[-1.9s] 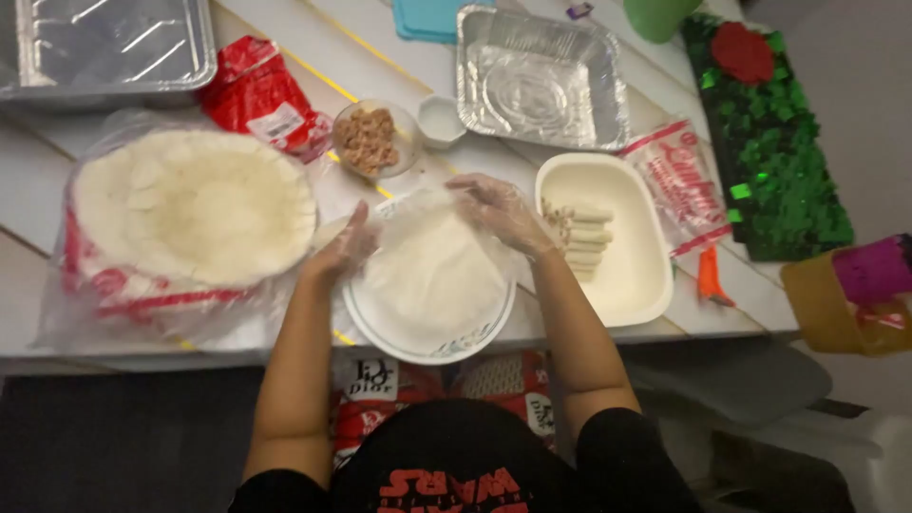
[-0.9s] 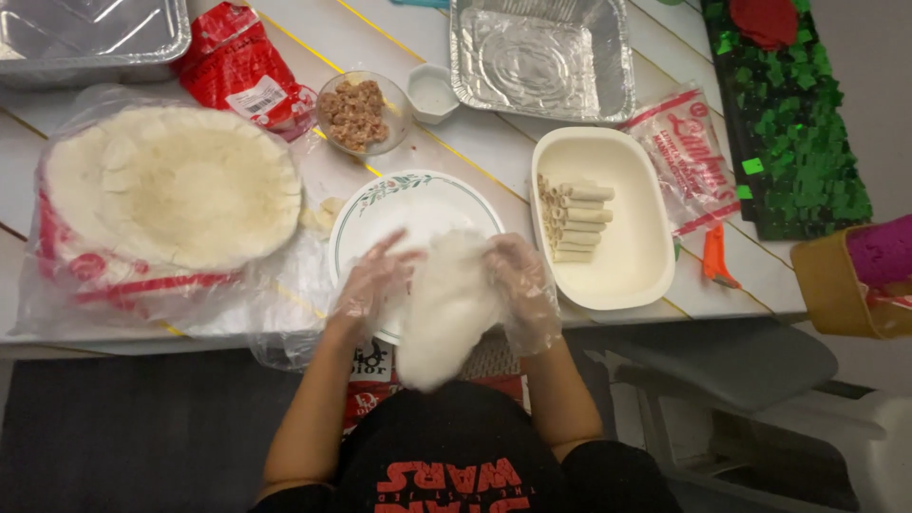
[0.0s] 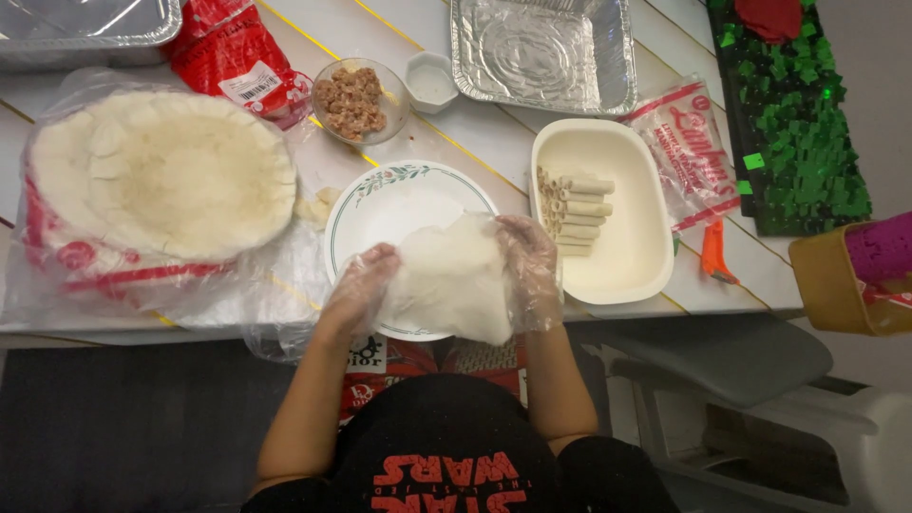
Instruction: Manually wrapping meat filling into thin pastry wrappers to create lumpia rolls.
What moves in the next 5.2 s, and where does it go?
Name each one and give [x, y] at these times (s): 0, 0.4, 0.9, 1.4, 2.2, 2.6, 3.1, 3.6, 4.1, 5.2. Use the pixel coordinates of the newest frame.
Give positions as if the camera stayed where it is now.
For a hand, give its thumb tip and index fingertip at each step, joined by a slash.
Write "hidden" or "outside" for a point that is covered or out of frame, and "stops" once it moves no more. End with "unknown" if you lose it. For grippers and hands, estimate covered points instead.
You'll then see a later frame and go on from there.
thin round lumpia wrapper: [449, 281] [438, 280] [444, 255] [432, 267] [427, 257] [427, 255] [427, 253] [425, 254] [427, 250] [441, 295]
left hand: [405, 255]/[405, 252] [389, 285]/[387, 240] [394, 265]/[379, 225] [388, 273]/[379, 236] [373, 256]/[361, 226] [376, 256]/[365, 224] [372, 252]/[359, 220] [374, 256]/[364, 222] [386, 267]/[381, 231] [423, 271]/[403, 242]
right hand: [496, 232]/[497, 214] [449, 260]/[451, 243] [437, 289]/[431, 271] [485, 233]/[497, 208] [568, 192]/[576, 153] [566, 193]/[563, 178] [563, 178]/[575, 154] [585, 176]/[582, 166] [408, 293]/[406, 268] [468, 265]/[470, 255]

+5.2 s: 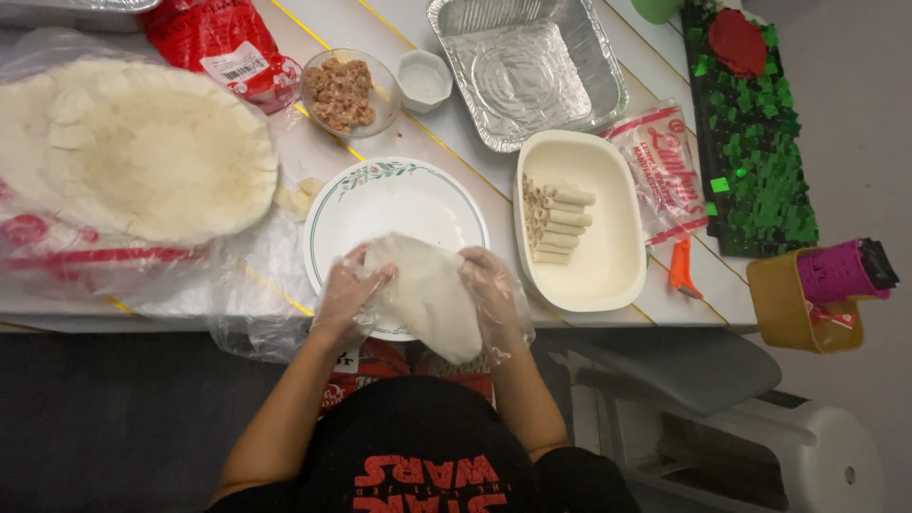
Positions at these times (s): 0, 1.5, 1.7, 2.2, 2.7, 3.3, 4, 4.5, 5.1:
thin round lumpia wrapper: [426, 294] [426, 254] [425, 249] [430, 254] stops
left hand: [409, 268]/[389, 239] [383, 248]/[357, 217] [395, 288]/[392, 259] [399, 275]/[402, 264] [411, 279]/[410, 279] [419, 287]/[417, 276] [427, 288]/[419, 279] [423, 284]/[413, 278] [403, 279]/[410, 264]
right hand: [457, 264]/[459, 254] [470, 239]/[477, 229] [432, 277]/[434, 270] [430, 296]/[429, 279] [468, 291]/[442, 271] [430, 285]/[437, 267] [434, 282]/[430, 281] [428, 281]/[429, 282] [418, 302]/[422, 287]

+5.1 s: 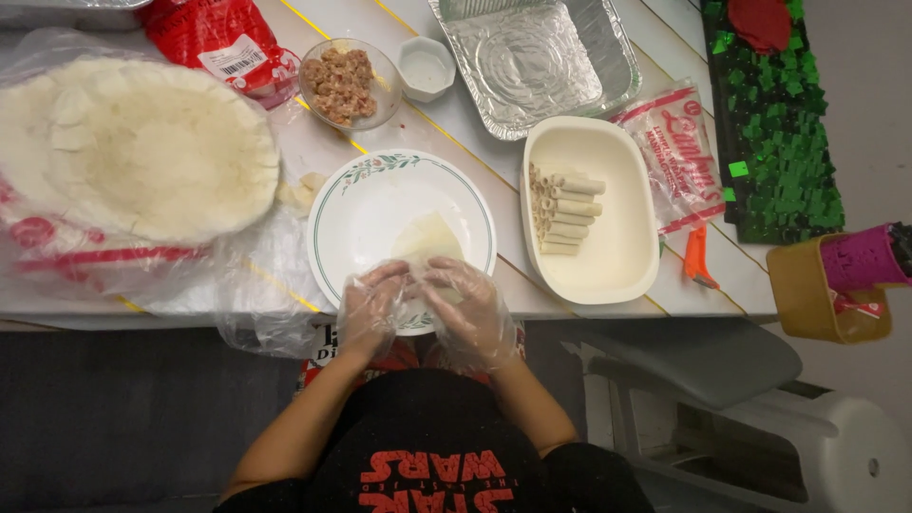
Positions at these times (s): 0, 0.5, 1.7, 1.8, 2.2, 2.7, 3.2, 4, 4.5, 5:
thin round lumpia wrapper: [425, 255] [424, 256] [424, 309] [423, 312] [409, 296] [419, 296] [418, 295] [416, 297] [416, 296] [427, 287]
left hand: [402, 275]/[410, 260] [419, 282]/[411, 275] [404, 259]/[407, 259] [402, 261]/[405, 263] [402, 260]/[408, 264] [396, 257]/[399, 256] [398, 260]/[398, 258] [398, 260]/[395, 256] [397, 259]/[398, 256] [383, 260]/[390, 254]
right hand: [416, 300]/[420, 284] [423, 284]/[422, 281] [463, 254]/[463, 249] [467, 254]/[465, 245] [445, 284]/[465, 225] [465, 253]/[472, 238] [453, 273]/[471, 246] [454, 275]/[468, 255] [459, 275]/[470, 252] [469, 264]/[465, 251]

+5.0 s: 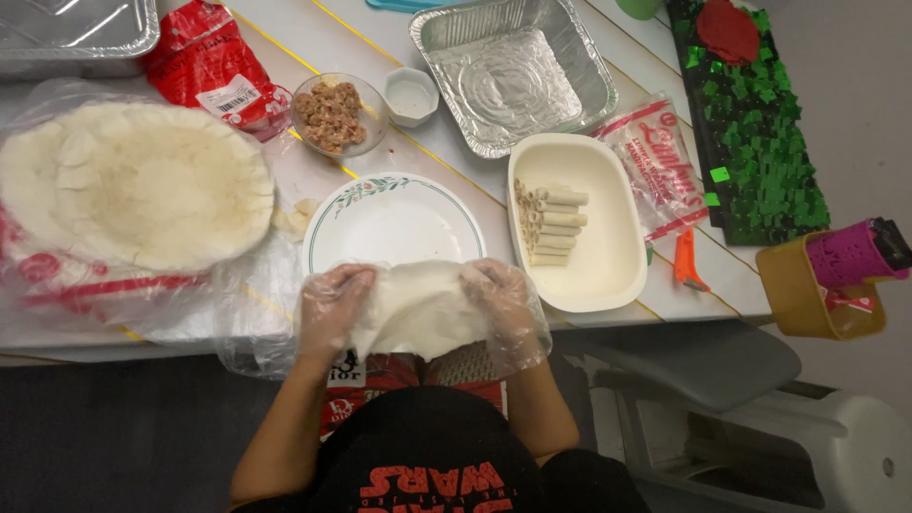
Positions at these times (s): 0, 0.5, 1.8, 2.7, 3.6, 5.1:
thin round lumpia wrapper: [418, 306] [432, 294] [417, 297] [417, 296] [425, 304] [429, 311]
left hand: [374, 282]/[381, 277] [380, 285]/[378, 259] [378, 283]/[373, 272] [409, 280]/[408, 273] [409, 288]/[403, 267] [426, 296]/[415, 284]
right hand: [456, 281]/[452, 270] [465, 266]/[463, 257] [447, 287]/[450, 282] [432, 310]/[426, 299] [440, 294]/[441, 281] [435, 294]/[439, 288]

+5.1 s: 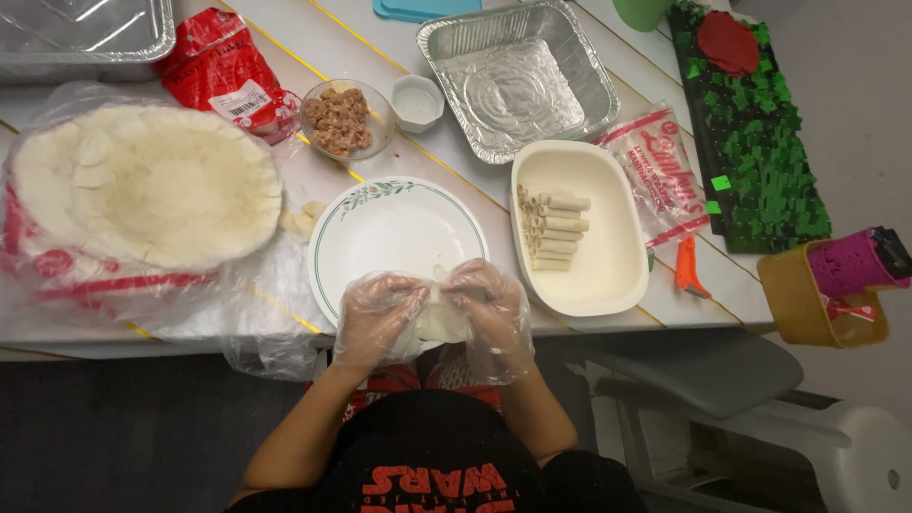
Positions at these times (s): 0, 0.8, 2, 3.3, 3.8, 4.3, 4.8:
thin round lumpia wrapper: [433, 311] [413, 260] [411, 258] [412, 262] [411, 278] [401, 291] [402, 286]
left hand: [430, 296]/[419, 285] [370, 267]/[366, 247] [414, 316]/[398, 306] [408, 311]/[404, 305] [390, 308]/[391, 301] [414, 329]/[407, 316] [402, 334]/[395, 333]
right hand: [439, 294]/[443, 288] [456, 270]/[459, 252] [415, 299]/[422, 293] [434, 281]/[446, 275] [437, 301]/[437, 297] [407, 353]/[408, 342] [422, 324]/[421, 317]

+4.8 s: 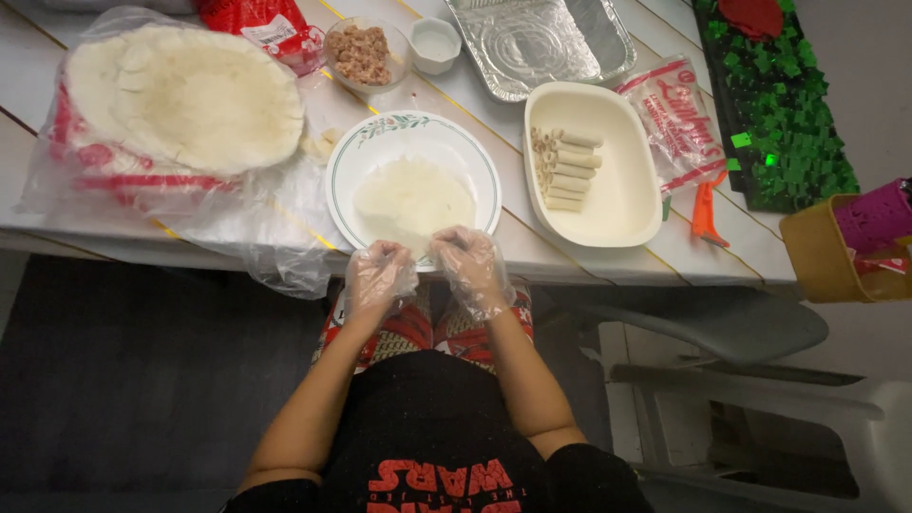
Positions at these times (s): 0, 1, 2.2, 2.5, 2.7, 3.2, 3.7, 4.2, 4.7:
thin round lumpia wrapper: [413, 207] [415, 208] [419, 207] [420, 207] [419, 207] [421, 208] [426, 214] stops
left hand: [412, 252]/[405, 255] [413, 245]/[400, 235] [408, 248]/[402, 243] [408, 250]/[403, 245] [409, 248]/[398, 244] [417, 244]/[408, 239] [406, 238]/[401, 238] [420, 230]/[419, 227] [422, 222]/[417, 216]
right hand: [432, 245]/[431, 240] [422, 241]/[422, 236] [415, 242]/[417, 236] [421, 238]/[422, 232] [420, 239]/[422, 233] [416, 237]/[420, 223] [432, 230]/[431, 230] [428, 230]/[436, 222] [433, 228]/[430, 230]

